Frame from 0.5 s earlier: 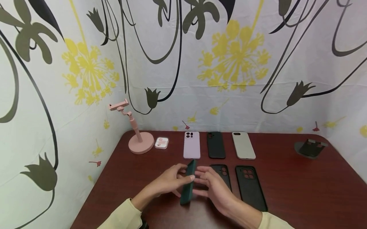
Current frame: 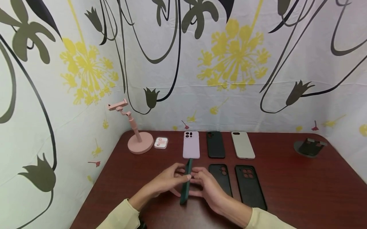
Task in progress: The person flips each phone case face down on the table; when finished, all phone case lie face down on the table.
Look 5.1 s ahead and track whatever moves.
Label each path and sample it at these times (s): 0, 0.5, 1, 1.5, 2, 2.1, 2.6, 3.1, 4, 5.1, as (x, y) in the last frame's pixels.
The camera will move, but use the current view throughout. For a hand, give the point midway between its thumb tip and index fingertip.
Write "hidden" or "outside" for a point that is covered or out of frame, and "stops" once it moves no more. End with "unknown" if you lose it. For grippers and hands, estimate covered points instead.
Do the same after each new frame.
left hand: (191, 170) (189, 167) (185, 167) (181, 168) (182, 173) (183, 174) (186, 174) (186, 175) (195, 163) (217, 173)
right hand: (196, 172) (195, 173) (193, 175) (195, 175) (198, 174) (198, 174) (200, 175) (200, 178) (222, 167) (230, 174)

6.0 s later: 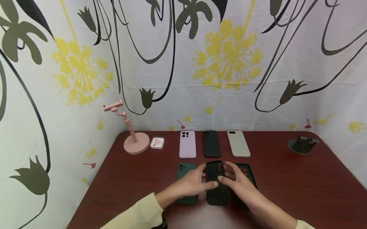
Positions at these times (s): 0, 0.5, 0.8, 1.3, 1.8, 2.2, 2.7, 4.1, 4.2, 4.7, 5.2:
plain black phone case: (217, 183) (215, 183) (214, 182) (212, 181) (211, 181) (209, 182) (208, 183) (216, 183) stops
left hand: (214, 174) (217, 174) (217, 173) (217, 171) (215, 173) (211, 174) (207, 178) (213, 168) stops
right hand: (225, 168) (229, 162) (227, 162) (224, 164) (220, 167) (217, 170) (217, 171) (224, 172) (224, 171) (223, 173) (223, 174)

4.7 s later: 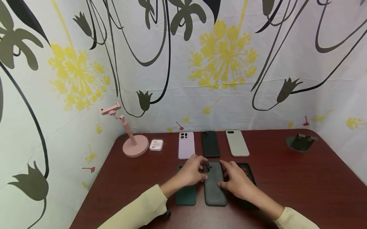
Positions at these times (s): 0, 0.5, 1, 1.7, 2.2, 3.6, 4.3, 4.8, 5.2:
left hand: (211, 169) (211, 170) (213, 163) (239, 169) (241, 173) (244, 173) (245, 173) (247, 175) (250, 176)
right hand: (222, 173) (222, 175) (224, 167) (246, 167) (251, 171) (254, 168) (258, 161) stops

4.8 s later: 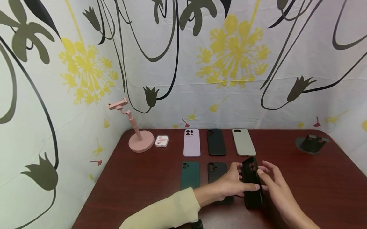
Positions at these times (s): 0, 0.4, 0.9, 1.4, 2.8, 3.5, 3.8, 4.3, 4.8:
black phone case with printed design: (252, 183) (251, 183) (249, 183) (244, 183) (252, 180) (256, 181) stops
left hand: (254, 175) (257, 176) (253, 176) (247, 172) (246, 173) (251, 177) stops
right hand: (265, 163) (264, 164) (261, 166) (255, 170) (262, 168) (266, 169) (265, 170) stops

